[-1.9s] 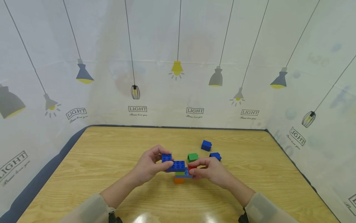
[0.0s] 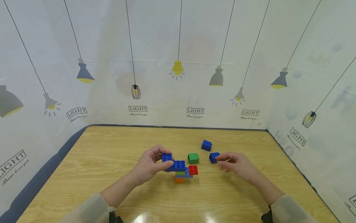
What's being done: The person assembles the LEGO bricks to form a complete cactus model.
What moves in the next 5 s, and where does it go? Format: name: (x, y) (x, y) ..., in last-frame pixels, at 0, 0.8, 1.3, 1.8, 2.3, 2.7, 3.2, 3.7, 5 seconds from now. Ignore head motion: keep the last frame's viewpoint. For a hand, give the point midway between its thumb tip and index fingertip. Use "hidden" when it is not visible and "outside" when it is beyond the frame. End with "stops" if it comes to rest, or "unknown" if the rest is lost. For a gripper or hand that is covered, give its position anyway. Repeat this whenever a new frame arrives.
blue square LEGO brick: (214, 157) (214, 157) (215, 158) (214, 156) (206, 161) (203, 163) (199, 165) stops
right hand: (215, 158) (218, 153) (215, 155) (214, 155) (205, 157) (200, 159) (196, 161) stops

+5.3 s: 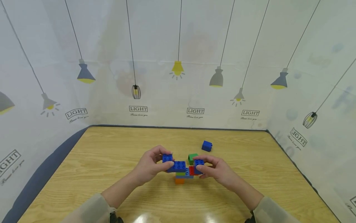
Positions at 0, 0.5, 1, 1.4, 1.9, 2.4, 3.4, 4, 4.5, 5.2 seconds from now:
green square LEGO brick: (192, 158) (192, 158) (192, 158) (192, 158) (192, 158) (192, 155) (198, 146) (196, 148) (188, 153) (182, 159)
right hand: (196, 159) (201, 156) (212, 151) (208, 150) (196, 152) (194, 153) (199, 146) (197, 147) (188, 150) (181, 153)

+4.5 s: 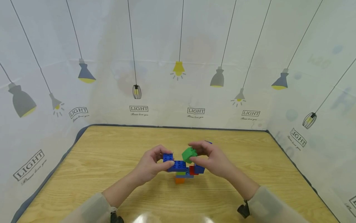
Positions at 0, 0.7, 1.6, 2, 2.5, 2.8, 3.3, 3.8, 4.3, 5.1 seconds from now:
green square LEGO brick: (189, 155) (183, 161) stops
right hand: (189, 150) (182, 154) (179, 155) (180, 155) (180, 155) (180, 155) (194, 147) (214, 142) (214, 139) (207, 141)

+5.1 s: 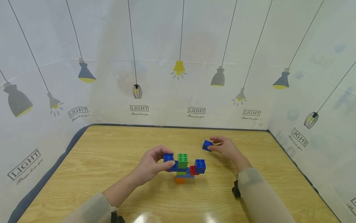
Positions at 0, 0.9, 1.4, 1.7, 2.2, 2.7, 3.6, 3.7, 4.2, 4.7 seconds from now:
blue square LEGO brick: (207, 146) (207, 145) (212, 142) (212, 141) (211, 144) (200, 147) (184, 153) stops
right hand: (208, 142) (208, 144) (211, 141) (210, 138) (208, 142) (199, 145) (185, 146) stops

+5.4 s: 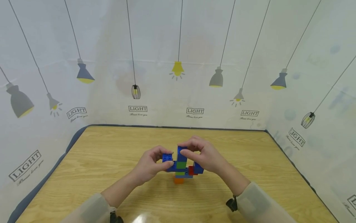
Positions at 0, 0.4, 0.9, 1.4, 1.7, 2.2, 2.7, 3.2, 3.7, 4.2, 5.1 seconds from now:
multicolored LEGO cactus model: (181, 169) (181, 169) (181, 169) (181, 168) (181, 168) (181, 166) (182, 160) (183, 158) (185, 155) (185, 154) (184, 159)
blue square LEGO brick: (199, 168) (199, 168) (198, 168) (198, 166) (199, 166) (199, 163) (200, 159) (201, 154) (201, 152) (200, 152) (198, 156)
green square LEGO brick: (181, 165) (181, 165) (181, 165) (181, 165) (181, 165) (181, 159) (183, 150) (183, 147) (185, 145) (184, 145) (184, 150)
blue square LEGO brick: (182, 154) (182, 154) (182, 154) (182, 154) (182, 154) (182, 147) (183, 138) (183, 135) (184, 135) (184, 136) (183, 144)
left hand: (173, 156) (173, 156) (174, 155) (171, 154) (169, 158) (169, 152) (171, 149) (173, 147) (175, 145) (175, 146) (174, 150)
right hand: (181, 148) (181, 148) (184, 143) (199, 158) (200, 164) (198, 162) (199, 157) (200, 154) (200, 152) (199, 151) (197, 155)

